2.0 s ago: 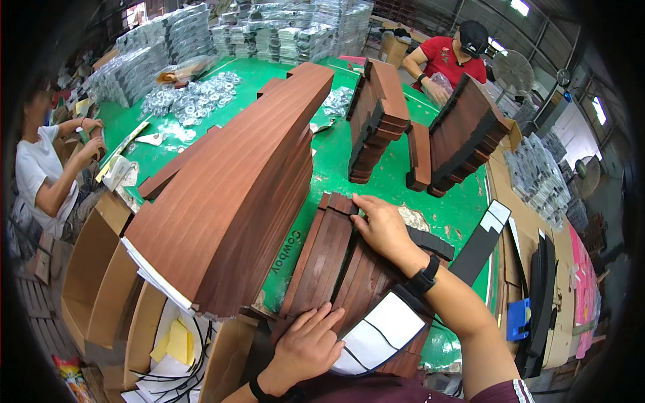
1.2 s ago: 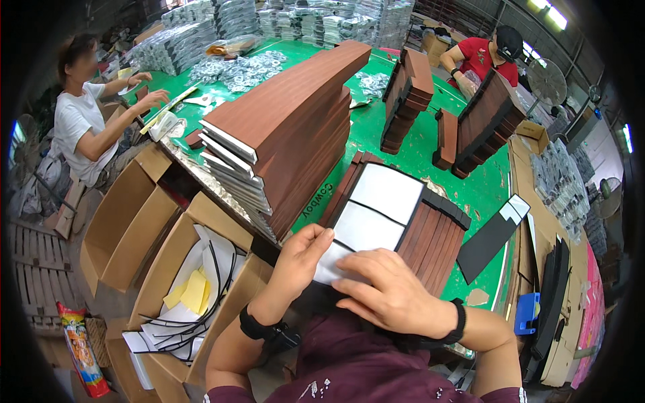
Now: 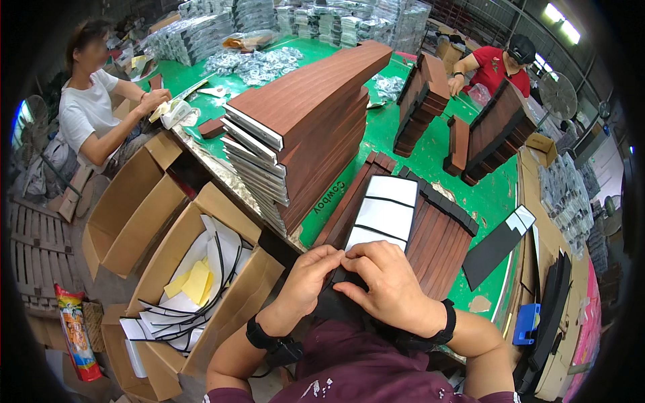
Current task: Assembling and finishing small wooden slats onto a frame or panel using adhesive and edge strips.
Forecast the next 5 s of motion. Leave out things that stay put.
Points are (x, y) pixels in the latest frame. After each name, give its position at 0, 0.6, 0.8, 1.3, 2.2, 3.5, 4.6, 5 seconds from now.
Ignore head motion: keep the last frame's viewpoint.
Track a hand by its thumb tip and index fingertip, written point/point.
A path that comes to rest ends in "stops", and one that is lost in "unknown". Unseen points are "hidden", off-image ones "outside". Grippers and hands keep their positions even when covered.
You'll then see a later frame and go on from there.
black foam pad sheet with large white backing area: (365, 247) (365, 256) (360, 277) (370, 305) (371, 303) (367, 275) (369, 287) (373, 289)
left hand: (337, 251)/(345, 259) (338, 256)/(343, 264) (340, 270)/(332, 268) (352, 293)/(344, 287) (351, 292)/(342, 289) (342, 266)/(335, 267) (358, 265)/(350, 261) (354, 274)/(346, 271)
right hand: (343, 289)/(347, 263) (351, 282)/(351, 265) (398, 218)/(393, 208) (393, 177)/(400, 161) (391, 179)/(397, 164) (411, 178)/(411, 152) (380, 248)/(389, 223) (387, 176)/(391, 158)

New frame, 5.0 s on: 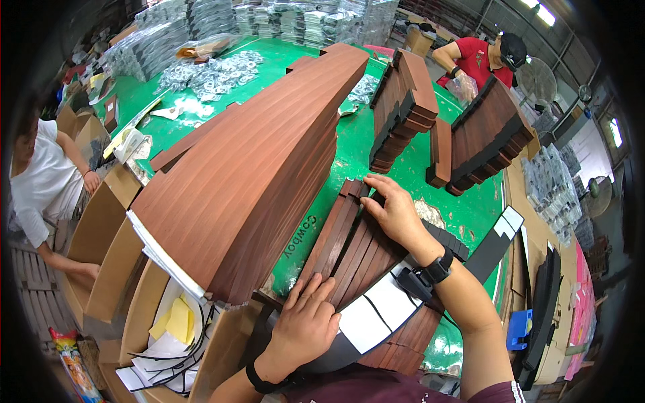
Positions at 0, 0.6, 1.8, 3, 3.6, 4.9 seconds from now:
black foam pad sheet with large white backing area: (358, 330) (358, 331) (350, 315) (361, 327) (360, 324) (357, 317)
left hand: (336, 317)/(327, 314) (336, 319)/(325, 319) (326, 300)/(322, 304) (340, 313)/(330, 312) (340, 313)/(329, 310) (334, 305)/(325, 308)
right hand: (363, 201)/(367, 179) (361, 201)/(363, 180) (384, 320)/(374, 312) (365, 199)/(368, 175) (355, 197)/(355, 176) (354, 196)/(352, 177)

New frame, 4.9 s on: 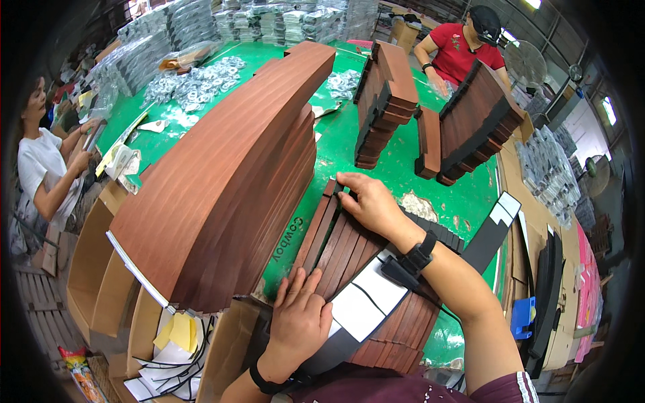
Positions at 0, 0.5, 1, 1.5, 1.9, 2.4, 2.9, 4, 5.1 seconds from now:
black foam pad sheet with large white backing area: (351, 316) (351, 314) (355, 320) (331, 302) (328, 307) (347, 336) (345, 328) (345, 328) (412, 333)
narrow notched wooden slat: (310, 232) (310, 232) (310, 232) (310, 232) (310, 232) (310, 232) (309, 240) (309, 240) (318, 263)
left hand: (328, 306)/(318, 309) (326, 298)/(316, 302) (333, 302)/(324, 301) (301, 277)/(307, 281) (298, 286)/(309, 288) (326, 319)/(316, 314) (324, 317)/(315, 315) (322, 316)/(314, 316) (382, 318)/(370, 316)
right hand: (341, 195)/(338, 176) (341, 195)/(336, 172) (359, 195)/(358, 168) (351, 319)/(341, 306) (347, 334)/(332, 323) (346, 249)/(356, 216) (340, 195)/(337, 170) (333, 199)/(331, 171) (450, 247)/(441, 229)

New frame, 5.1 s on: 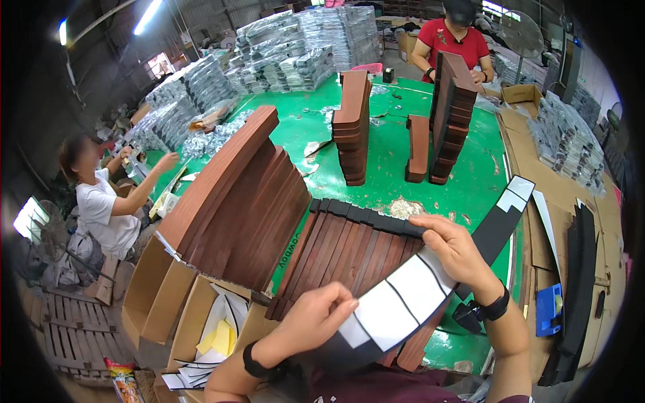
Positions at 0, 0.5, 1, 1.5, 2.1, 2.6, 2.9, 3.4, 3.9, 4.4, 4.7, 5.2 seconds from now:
black foam pad sheet with large white backing area: (375, 317) (368, 260) (362, 264) stops
left hand: (352, 304)/(345, 303) (354, 243)/(348, 244) (326, 209)/(322, 197) (319, 215)/(320, 201) (316, 220)/(314, 209) (319, 216)/(316, 202) (318, 214)/(313, 199) (313, 201)/(310, 191) (320, 216)/(310, 205) stops
right hand: (417, 237)/(411, 222) (336, 206)/(341, 191) (333, 216)/(334, 199) (333, 218)/(335, 200) (334, 217)/(335, 199) (333, 217)/(335, 200) (333, 216)/(330, 197) (334, 215)/(330, 201) stops

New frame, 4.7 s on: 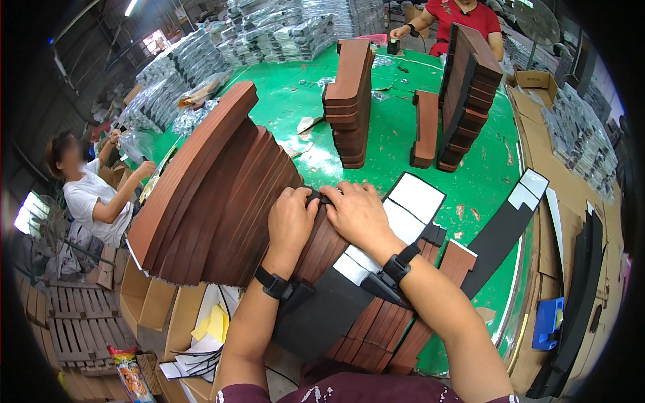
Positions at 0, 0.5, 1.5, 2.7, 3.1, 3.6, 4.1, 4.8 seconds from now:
left hand: (316, 201)/(306, 193) (314, 201)/(306, 194) (316, 205)/(303, 204) stops

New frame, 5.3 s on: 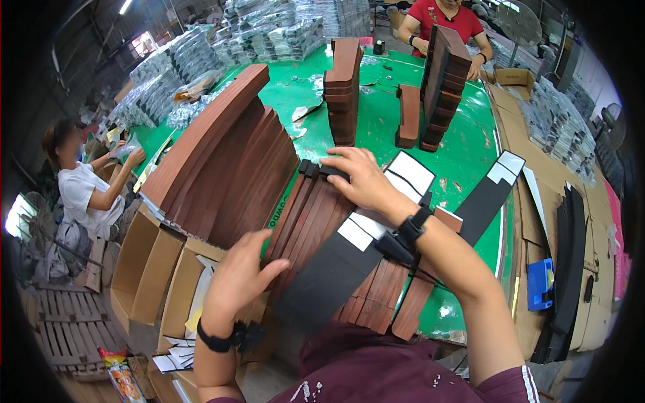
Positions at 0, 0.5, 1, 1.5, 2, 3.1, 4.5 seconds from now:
black foam pad sheet with large white backing area: (359, 232) (370, 258) (460, 233) (586, 219) (464, 288) stops
black foam pad sheet with small white tip: (487, 198) (487, 198) (487, 198) (487, 198) (487, 198) (487, 198) (492, 184)
row of red-brown wooden slats: (348, 247) (348, 247) (348, 247) (348, 247) (348, 247) (346, 245) (350, 223)
single wooden slat with white end: (423, 279) (423, 279) (423, 279) (423, 279) (423, 279) (410, 267) (408, 237)
left hand: (283, 263)/(266, 229) (292, 295)/(260, 267) (261, 301)/(236, 268) (278, 281)/(257, 260) (290, 282)/(262, 261) (297, 286)/(267, 265) (400, 300)/(397, 267)
right hand: (329, 181)/(323, 160) (339, 272)/(335, 251) (535, 195)/(548, 180) (593, 233)/(596, 204) (514, 288)/(524, 266) (373, 340)/(394, 289) (485, 234)/(487, 225)

